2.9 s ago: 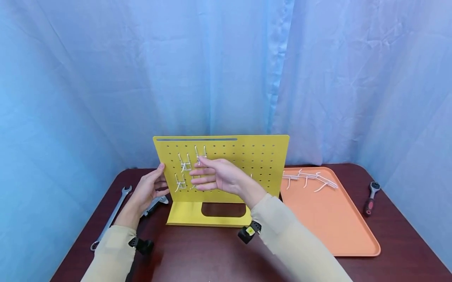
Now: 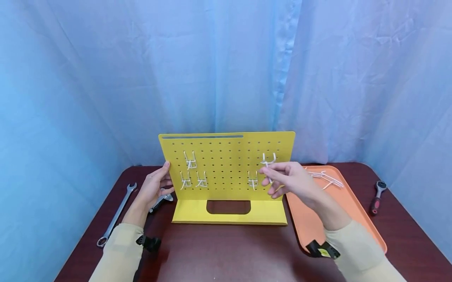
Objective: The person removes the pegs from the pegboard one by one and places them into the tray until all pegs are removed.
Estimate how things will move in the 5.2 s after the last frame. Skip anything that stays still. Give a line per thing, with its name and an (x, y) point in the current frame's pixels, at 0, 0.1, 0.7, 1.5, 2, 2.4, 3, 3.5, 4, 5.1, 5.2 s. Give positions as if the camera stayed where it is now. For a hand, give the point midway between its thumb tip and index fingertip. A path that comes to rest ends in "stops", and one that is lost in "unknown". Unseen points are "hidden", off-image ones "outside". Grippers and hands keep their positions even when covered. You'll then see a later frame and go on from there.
white double-prong peg hook: (268, 162) (277, 162) (308, 164) (307, 181) (303, 185) (303, 186) stops
right hand: (264, 172) (272, 170) (304, 173) (306, 186) (303, 190) (302, 191) (303, 190) (305, 190) (308, 176) (240, 167) (230, 169)

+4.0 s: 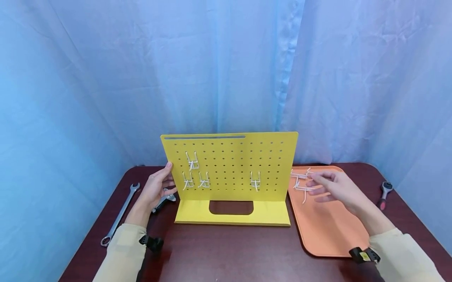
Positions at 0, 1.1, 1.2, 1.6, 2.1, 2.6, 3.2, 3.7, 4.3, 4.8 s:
right hand: (310, 176) (242, 168) (233, 169) (210, 172) (197, 165) (195, 166) (188, 168) (187, 168) (186, 170) (186, 174)

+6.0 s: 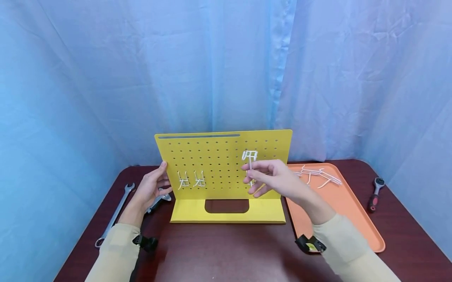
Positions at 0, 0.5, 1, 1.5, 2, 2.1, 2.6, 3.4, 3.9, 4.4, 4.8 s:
white double-prong peg hook: (250, 156) (289, 158) (313, 170) (323, 175) (323, 182) (322, 184) (322, 186) stops
right hand: (247, 172) (288, 172) (313, 180) (325, 184) (323, 191) (323, 193) (324, 195) (325, 195) (326, 194) (322, 188) (306, 183)

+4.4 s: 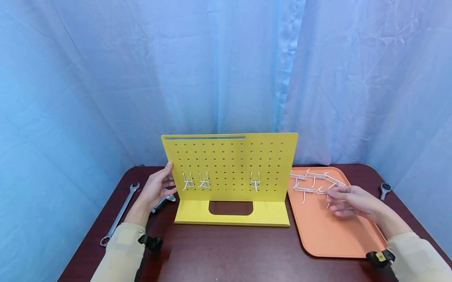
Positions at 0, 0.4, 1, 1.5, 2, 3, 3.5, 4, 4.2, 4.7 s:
right hand: (327, 192) (310, 186) (275, 187) (255, 187) stops

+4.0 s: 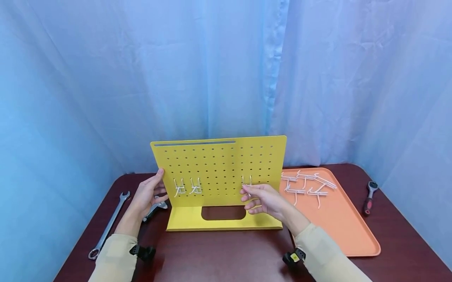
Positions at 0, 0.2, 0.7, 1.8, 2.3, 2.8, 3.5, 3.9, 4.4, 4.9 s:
white double-prong peg hook: (247, 185) (247, 185) (247, 185) (294, 186) (306, 189) (305, 197) (302, 201) (300, 203) stops
right hand: (244, 190) (244, 191) (245, 191) (294, 191) (308, 196) (307, 203) (304, 206) (305, 206) (309, 204) (314, 197)

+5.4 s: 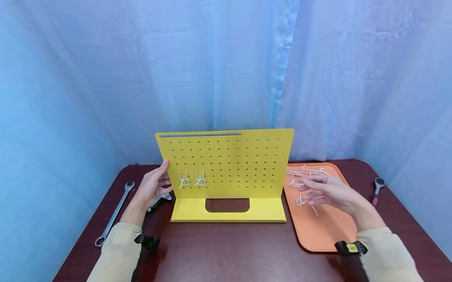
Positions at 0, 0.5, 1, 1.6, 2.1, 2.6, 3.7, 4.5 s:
right hand: (303, 180) (254, 180) (216, 184) (203, 184) (197, 183) (196, 182) (196, 183) (194, 186)

